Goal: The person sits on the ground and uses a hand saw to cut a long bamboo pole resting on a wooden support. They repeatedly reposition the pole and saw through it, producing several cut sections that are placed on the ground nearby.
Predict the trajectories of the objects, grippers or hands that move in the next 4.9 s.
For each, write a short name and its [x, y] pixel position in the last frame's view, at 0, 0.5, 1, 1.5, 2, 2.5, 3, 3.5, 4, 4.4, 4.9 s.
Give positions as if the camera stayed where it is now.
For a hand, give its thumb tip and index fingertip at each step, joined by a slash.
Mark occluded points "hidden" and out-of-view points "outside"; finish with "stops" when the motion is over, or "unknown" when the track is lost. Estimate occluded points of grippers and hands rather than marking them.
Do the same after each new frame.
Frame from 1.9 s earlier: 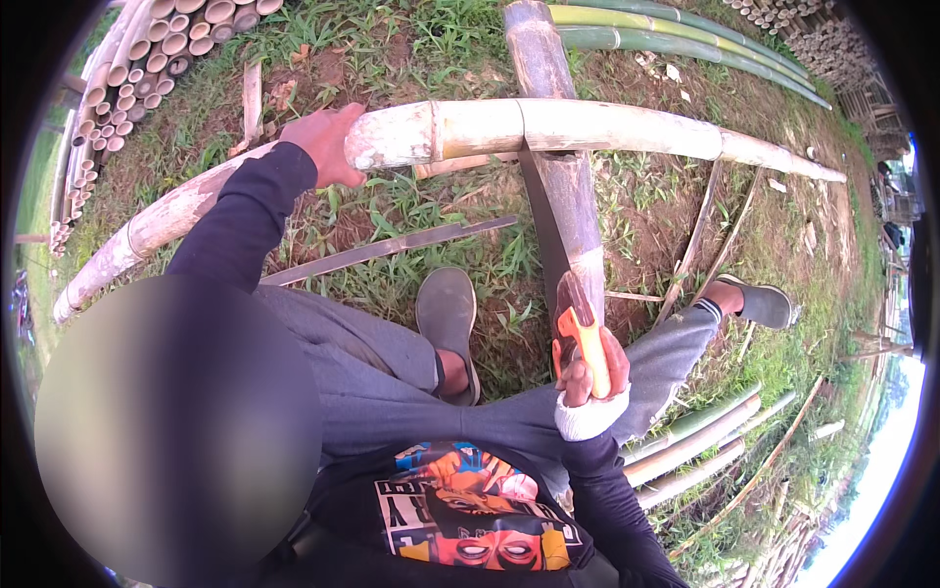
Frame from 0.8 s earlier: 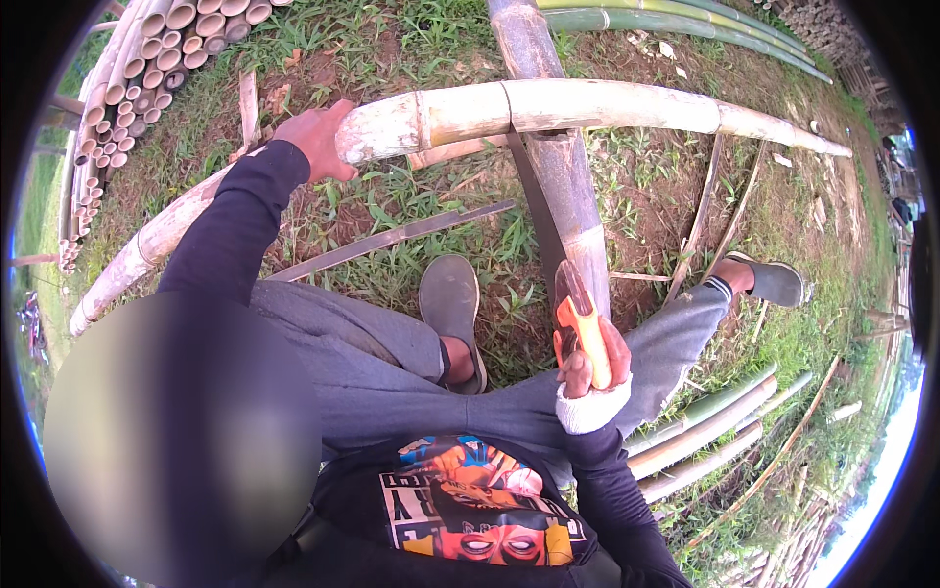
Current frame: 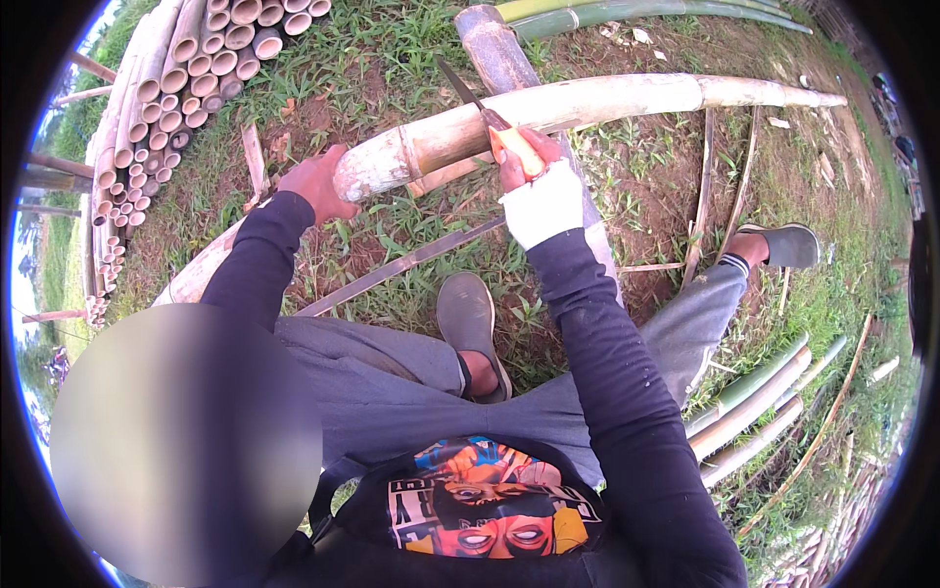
hand saw with orange handle: [491, 121] [492, 124] [515, 177] [542, 255] [541, 263] [539, 260] [541, 257] [529, 287] [475, 227] stops
long pale bamboo pole: [521, 110] [514, 109] [515, 114] [520, 114] [524, 113] [528, 112] [537, 107] [661, 94] stops
shorter pale bamboo section: hidden hidden hidden hidden hidden hidden hidden [306, 297] [247, 347] [249, 363] [270, 441]
left hand: [352, 210]/[341, 149] [355, 211]/[343, 156] [359, 218]/[343, 161] [356, 218]/[341, 163] [357, 219]/[340, 160] [355, 216]/[341, 159] [361, 227]/[348, 171] [375, 313]/[375, 248] [247, 338]/[265, 340] [265, 347]/[279, 323] [271, 396]/[253, 406]
right hand: [511, 186]/[531, 158] [508, 182]/[530, 155] [533, 248]/[558, 212] [553, 330]/[580, 285] [551, 337]/[577, 296] [544, 329]/[570, 289] [551, 326]/[577, 290] [538, 242]/[554, 211] [543, 229]/[536, 222] [550, 228]/[537, 227] [417, 302]/[420, 294]

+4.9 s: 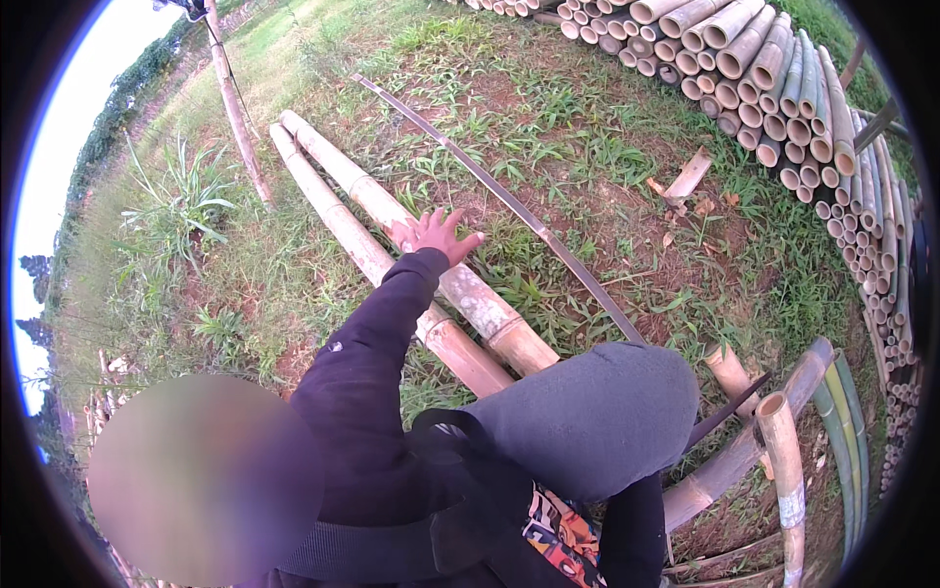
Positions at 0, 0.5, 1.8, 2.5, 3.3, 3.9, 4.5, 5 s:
hand saw with orange handle: [708, 423] [694, 444] [679, 434] [667, 418] [692, 462] [701, 437] [682, 436] [684, 441]
long pale bamboo pole: [790, 500] [790, 500] [790, 500] [792, 507] [729, 388] [723, 381] [745, 384] [745, 384]
shorter pale bamboo section: [419, 243] [462, 303] stops
left hand: [474, 239]/[448, 214] [528, 298]/[550, 263] [730, 489]/[763, 460] [757, 432]/[796, 417] [521, 174]/[504, 134] [576, 107]/[579, 125] [747, 456]/[796, 467] unknown
right hand: [642, 397]/[636, 389] [657, 477]/[660, 466] [631, 479]/[630, 473] [626, 478]/[626, 474] [783, 455]/[782, 407] [623, 475]/[634, 463] [596, 480]/[610, 475] [600, 477]/[615, 472]

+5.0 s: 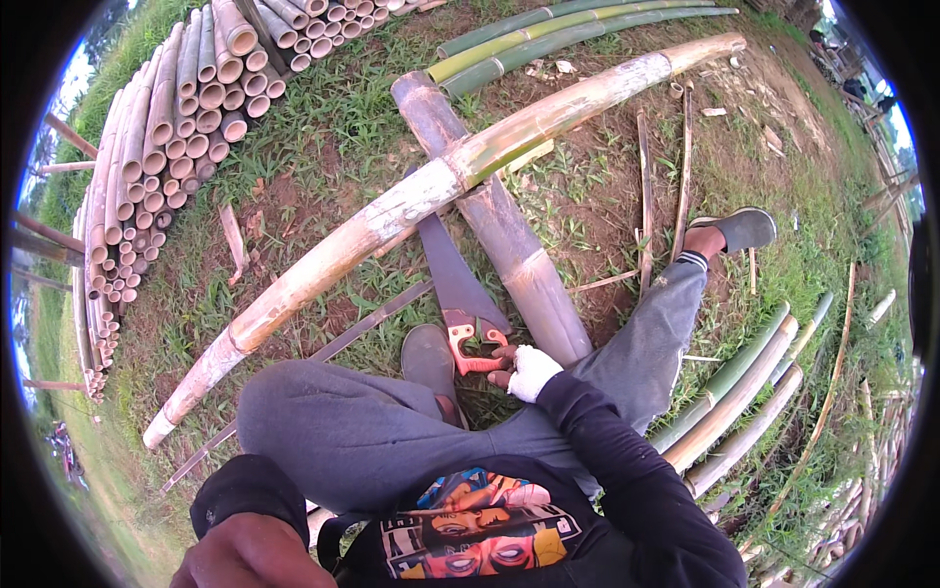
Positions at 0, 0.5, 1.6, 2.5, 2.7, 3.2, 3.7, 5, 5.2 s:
hand saw with orange handle: [460, 287] [461, 286] [458, 292] [426, 282] [426, 282] [426, 282] [426, 282] [426, 282] [461, 300]
long thin bamboo strip: [338, 344] [338, 344] [338, 344] [309, 392] [277, 411] [263, 380] [279, 352] [311, 265] [313, 260]
right hand: [492, 380]/[498, 355] [489, 379]/[495, 354] [490, 383]/[498, 356] [447, 354]/[429, 311] [420, 342]/[392, 297] [451, 295]/[422, 253] [493, 236]/[483, 212] [487, 336]/[479, 316] [498, 395]/[494, 388]

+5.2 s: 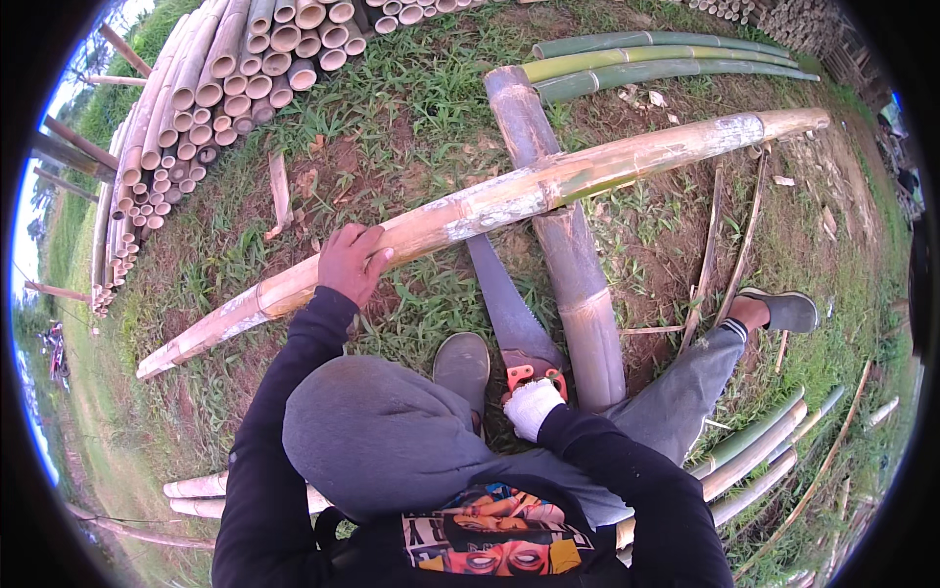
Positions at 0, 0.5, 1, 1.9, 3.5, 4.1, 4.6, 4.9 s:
hand saw with orange handle: [511, 316] [509, 317] [543, 332] [600, 327] [634, 357] [648, 279] [583, 273] [523, 271]
long pale bamboo pole: [485, 207] [485, 207] [485, 207] [485, 207] [485, 207] [494, 196] [471, 215] [464, 216]
long thin bamboo strip: [367, 240] [387, 239] [398, 235] [379, 242] [376, 262] [381, 364] stops
left hand: [387, 253]/[379, 229] [384, 247]/[378, 225] [378, 245]/[376, 223] [384, 243]/[377, 222] [375, 264]/[366, 241] [394, 277]/[382, 221] [359, 287]/[349, 234] [403, 258]/[403, 211]
right hand: [521, 416]/[518, 407] [514, 406]/[509, 391] [544, 409]/[554, 376] [619, 429]/[638, 394] [659, 442]/[668, 413] [654, 398]/[695, 352] [618, 375]/[644, 339] [565, 365]/[593, 328]

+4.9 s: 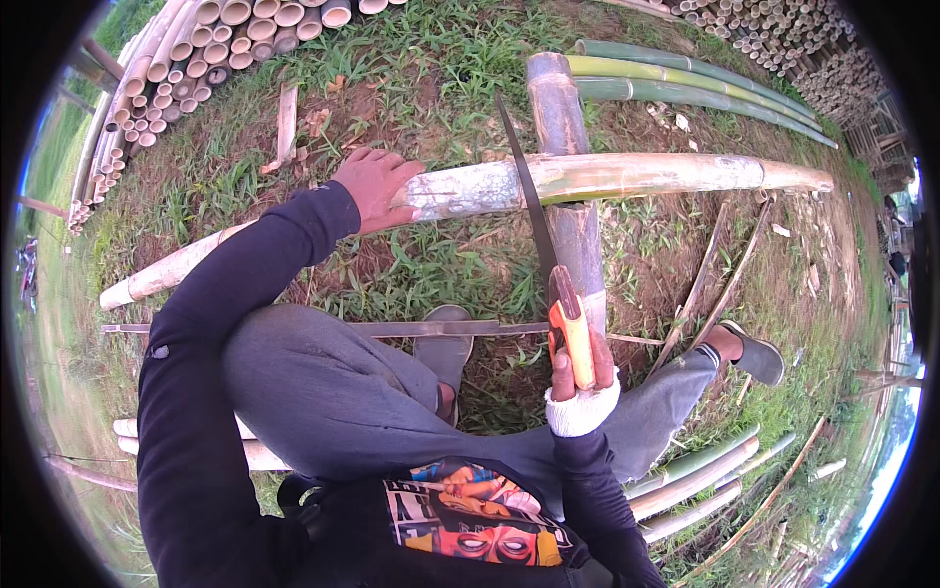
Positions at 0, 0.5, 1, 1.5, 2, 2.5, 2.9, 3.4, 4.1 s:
hand saw with orange handle: [548, 257] [548, 258] [536, 266] [535, 268] [541, 301] [541, 301] [527, 204] [524, 200] [536, 233]
long pale bamboo pole: [470, 188] [507, 182] [497, 188] [499, 188] [496, 191] [492, 192] [470, 190] stops
left hand: [410, 218]/[419, 169] [505, 176]/[472, 165] [507, 178]/[474, 168] [508, 179]/[475, 167] [510, 181]/[477, 169] [511, 181]/[477, 168] [469, 175]/[450, 134] [342, 244]/[340, 190] [342, 242]/[341, 190]
right hand: [561, 357]/[596, 326] [542, 360]/[558, 345] [539, 369]/[580, 338] [542, 358]/[572, 321] [547, 388]/[574, 350] [544, 391]/[571, 354] [536, 280]/[556, 257] [521, 275]/[559, 245] [546, 315]/[565, 287]

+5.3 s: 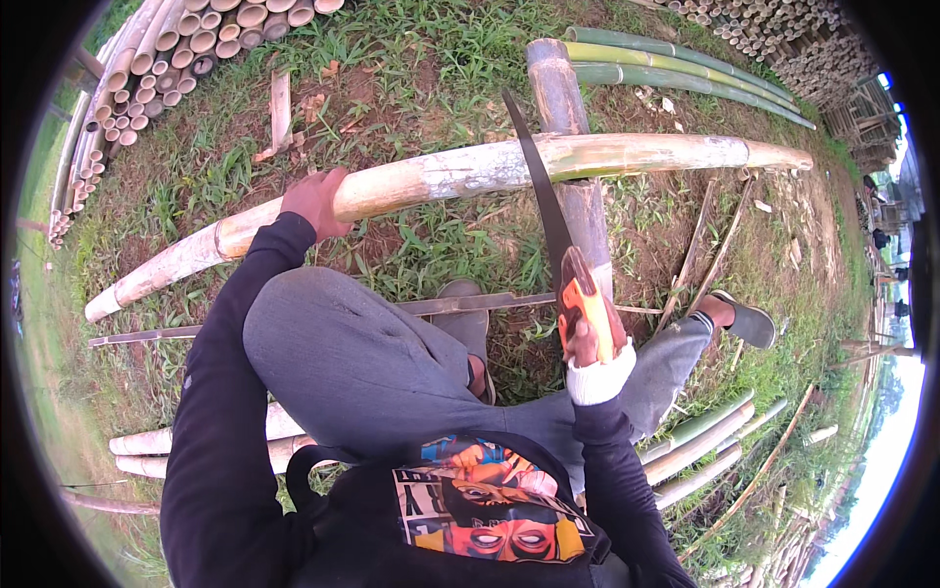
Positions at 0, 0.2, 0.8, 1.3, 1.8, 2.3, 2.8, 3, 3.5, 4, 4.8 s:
hand saw with orange handle: [561, 247] [568, 282] [562, 261] [572, 302] [571, 293] [561, 247] [542, 171] [545, 170] [573, 250] [587, 289] [541, 154]
right hand: [580, 320]/[592, 293] [582, 346]/[596, 310] [581, 324]/[592, 294] [583, 381]/[594, 342] [589, 373]/[602, 334] [582, 318]/[592, 291] [550, 249]/[573, 222] [565, 220]/[579, 201] [606, 312]/[611, 300] [606, 383]/[616, 368] [563, 214]/[568, 209]

